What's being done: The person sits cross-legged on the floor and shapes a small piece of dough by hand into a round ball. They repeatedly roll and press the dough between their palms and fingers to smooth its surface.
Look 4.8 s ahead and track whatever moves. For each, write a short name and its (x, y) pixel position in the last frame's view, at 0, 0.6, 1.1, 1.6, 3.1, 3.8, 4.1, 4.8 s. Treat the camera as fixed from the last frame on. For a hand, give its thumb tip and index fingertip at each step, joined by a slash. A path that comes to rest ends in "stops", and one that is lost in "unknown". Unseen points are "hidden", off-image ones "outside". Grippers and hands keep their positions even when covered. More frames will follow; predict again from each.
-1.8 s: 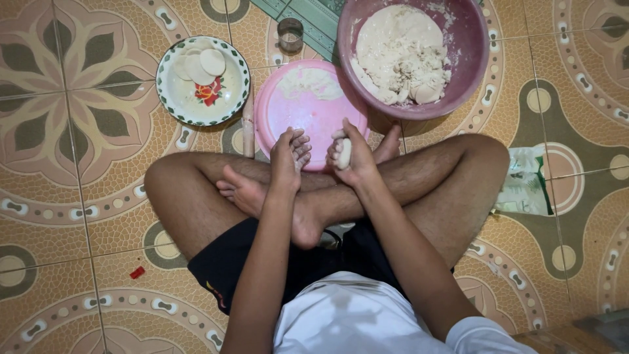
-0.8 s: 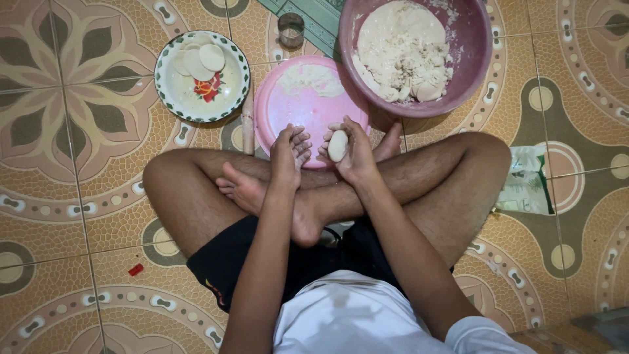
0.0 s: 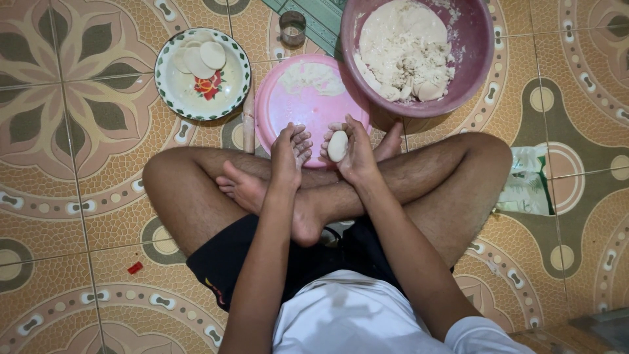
small piece of white dough: (337, 146) (337, 147) (337, 148) (337, 148) (343, 142) (350, 147) (348, 142) (348, 152)
right hand: (347, 115)/(330, 126) (344, 117)/(329, 128) (341, 118)/(328, 130) (339, 120)/(329, 131) (350, 117)/(337, 112) (357, 115)/(346, 136) (368, 109)/(344, 129) (356, 112)/(347, 141)

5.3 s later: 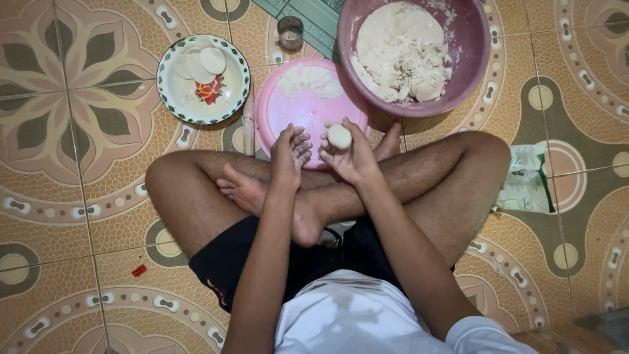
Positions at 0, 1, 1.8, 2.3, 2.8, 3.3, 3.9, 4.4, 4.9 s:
small piece of white dough: (339, 137) (344, 139) (328, 135) (348, 151) (342, 143) (350, 152) (344, 141) (351, 148) (345, 142)
right hand: (345, 118)/(328, 125) (353, 116)/(328, 122) (336, 119)/(325, 125) (351, 114)/(344, 142) (343, 120)/(328, 126) (360, 112)/(345, 139) (353, 117)/(337, 122) (363, 111)/(351, 139) (359, 113)/(340, 122)

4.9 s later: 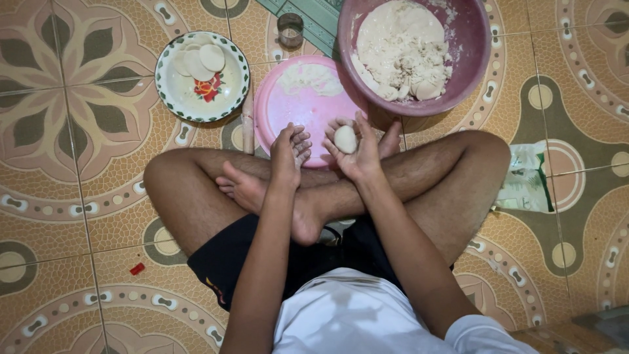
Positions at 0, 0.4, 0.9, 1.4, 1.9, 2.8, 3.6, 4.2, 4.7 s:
small piece of white dough: (345, 140) (352, 147) (345, 136) (350, 147) (346, 139) (332, 127) (322, 130) (328, 131) (331, 131)
left hand: (291, 124)/(303, 128) (292, 123)/(303, 128) (292, 123)/(304, 128) (292, 124)/(304, 129) (292, 124)/(304, 128) (326, 130)/(325, 126) (321, 134)/(317, 132) (326, 139)/(324, 132) (328, 140)/(325, 129)
right hand: (359, 111)/(340, 120) (373, 109)/(350, 137) (362, 111)/(333, 124) (362, 110)/(345, 137) (354, 113)/(338, 124) (332, 123)/(332, 108) (326, 124)/(323, 123) (329, 125)/(330, 122) (329, 129)/(333, 130)

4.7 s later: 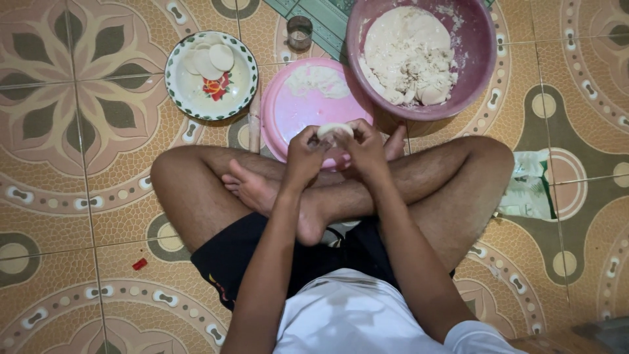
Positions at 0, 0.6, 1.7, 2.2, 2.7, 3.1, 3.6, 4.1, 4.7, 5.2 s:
left hand: (332, 141)/(330, 131) (330, 136)/(327, 132) (329, 136)/(330, 131) (329, 133)/(331, 131) (328, 135)/(323, 123) (319, 138)/(321, 127) (327, 131)/(318, 118) (327, 137)/(323, 128) (327, 133)/(321, 122) (323, 132)/(318, 119)
right hand: (334, 130)/(338, 132) (333, 133)/(335, 130) (335, 134)/(334, 131) (334, 135)/(335, 133) (338, 137)/(341, 125) (337, 132)/(336, 129) (333, 132)/(334, 132) (333, 134)/(333, 118) (333, 137)/(333, 137) (329, 138)/(333, 136)

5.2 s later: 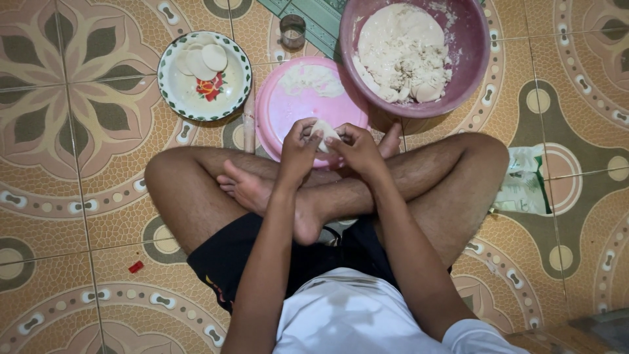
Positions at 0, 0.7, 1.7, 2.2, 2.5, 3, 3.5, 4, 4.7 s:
right hand: (326, 137)/(330, 136) (335, 130)/(336, 118) (327, 141)/(332, 121) (324, 138)/(326, 125) (332, 135)/(332, 133) (332, 134)/(332, 133) (333, 136)/(331, 137) (332, 132)/(330, 133) (326, 138)/(326, 135)

